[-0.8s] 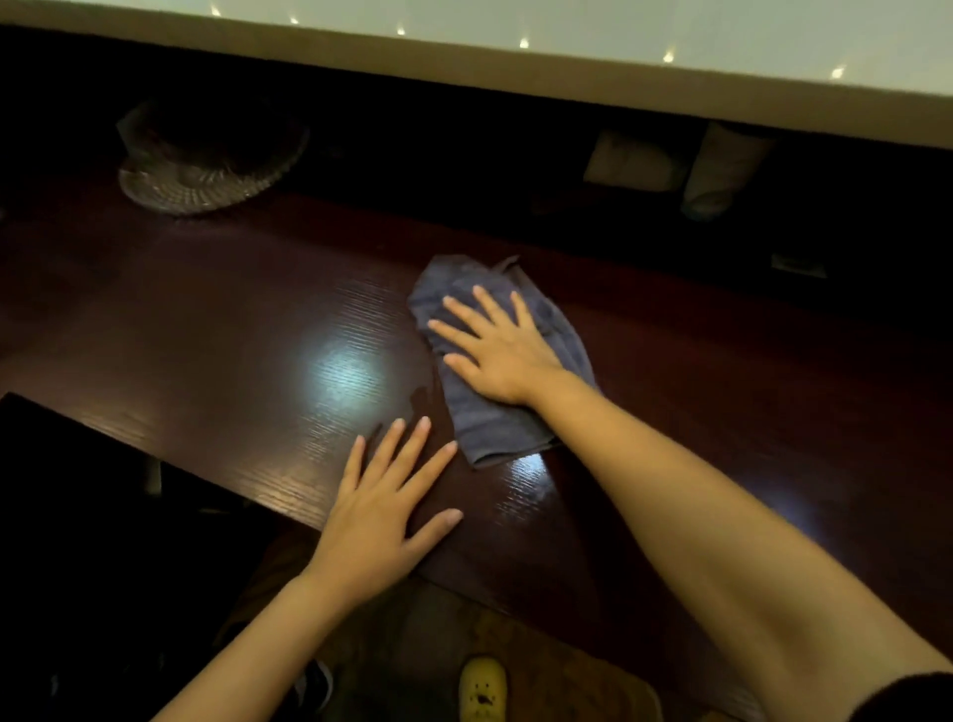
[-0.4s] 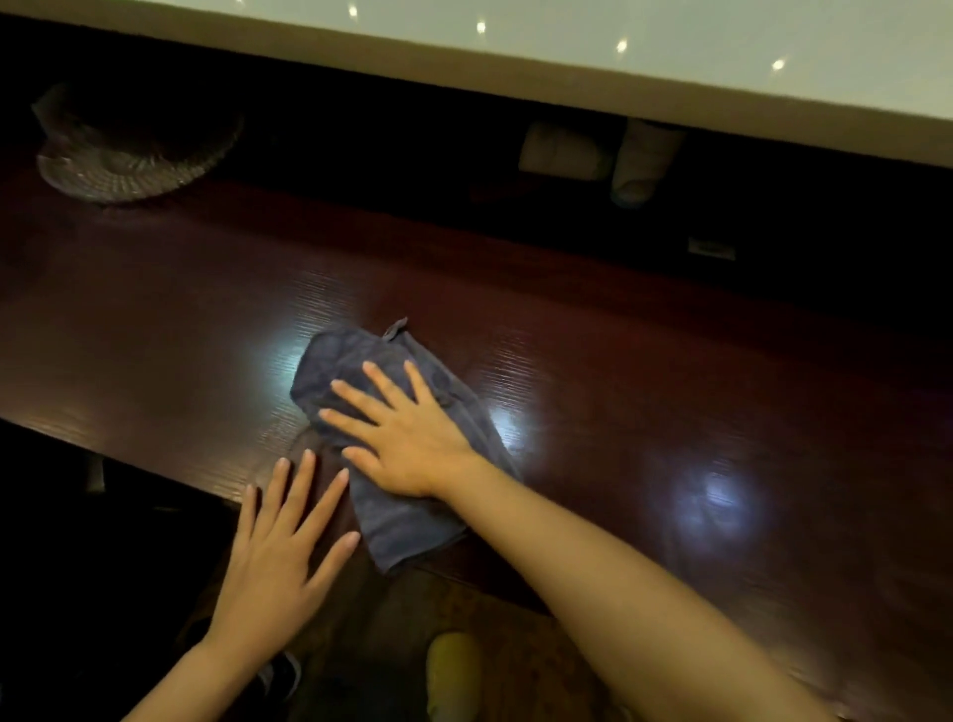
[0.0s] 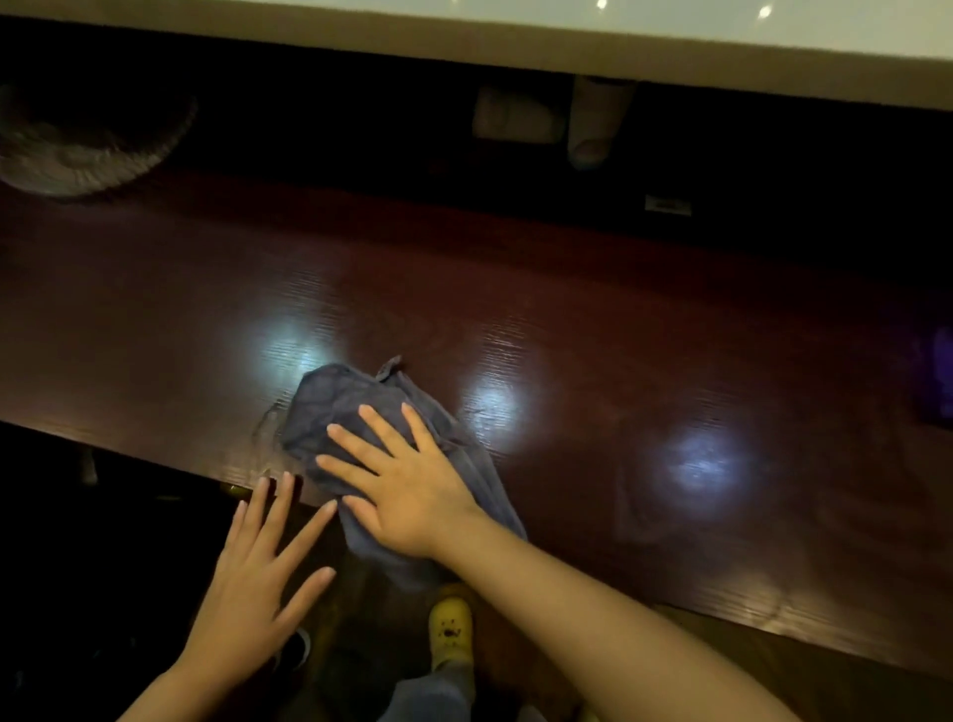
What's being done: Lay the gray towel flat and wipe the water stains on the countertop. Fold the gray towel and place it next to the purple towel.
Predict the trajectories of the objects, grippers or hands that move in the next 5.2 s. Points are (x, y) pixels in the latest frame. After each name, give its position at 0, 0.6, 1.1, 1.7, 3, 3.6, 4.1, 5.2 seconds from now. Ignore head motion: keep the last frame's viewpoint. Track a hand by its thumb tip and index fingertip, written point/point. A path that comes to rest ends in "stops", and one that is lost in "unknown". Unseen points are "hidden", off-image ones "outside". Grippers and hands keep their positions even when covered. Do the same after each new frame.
gray towel: (399, 469) (728, 521) (673, 522) (830, 558) (693, 517) outside (867, 518) (938, 576)
left hand: (331, 560)/(330, 495) (514, 495)/(517, 436) (521, 488)/(526, 428) (543, 492)/(539, 427) (685, 433)/(658, 370) outside (766, 601)/(761, 565) (865, 597)/(897, 576)
right hand: (349, 492)/(327, 450) (667, 517)/(666, 457) (606, 536)/(619, 474) (755, 555)/(767, 497) (747, 449)/(769, 391) outside (859, 622)/(859, 578) outside

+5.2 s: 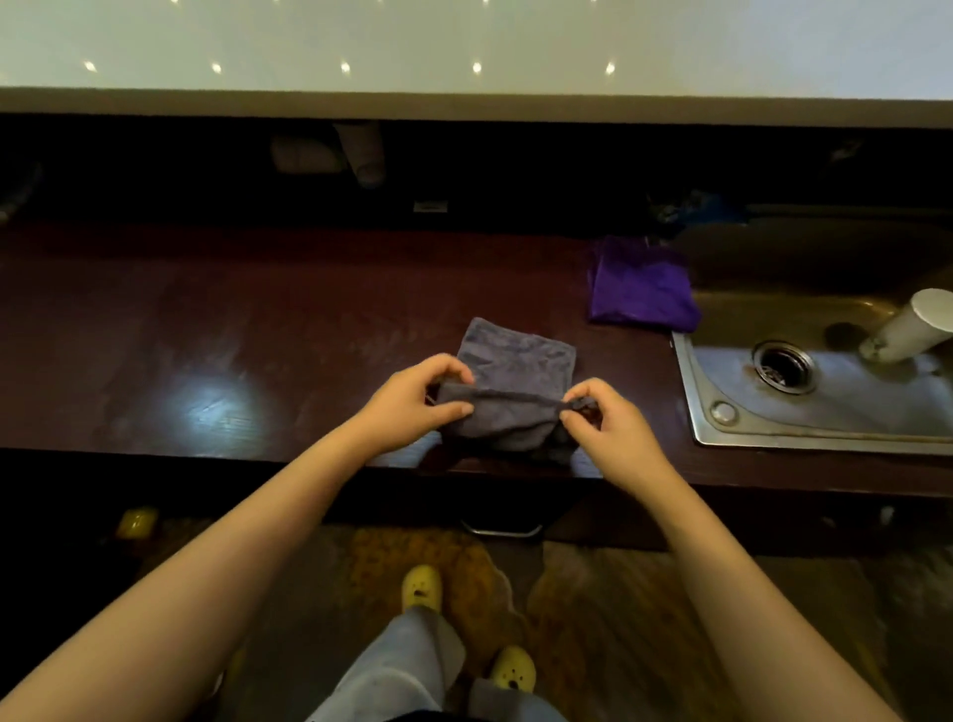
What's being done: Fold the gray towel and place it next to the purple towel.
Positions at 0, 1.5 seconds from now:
gray towel: (511, 387) (643, 355)
left hand: (473, 409)/(477, 387) (603, 390)/(616, 381)
right hand: (562, 414)/(562, 407) (668, 404)/(675, 385)

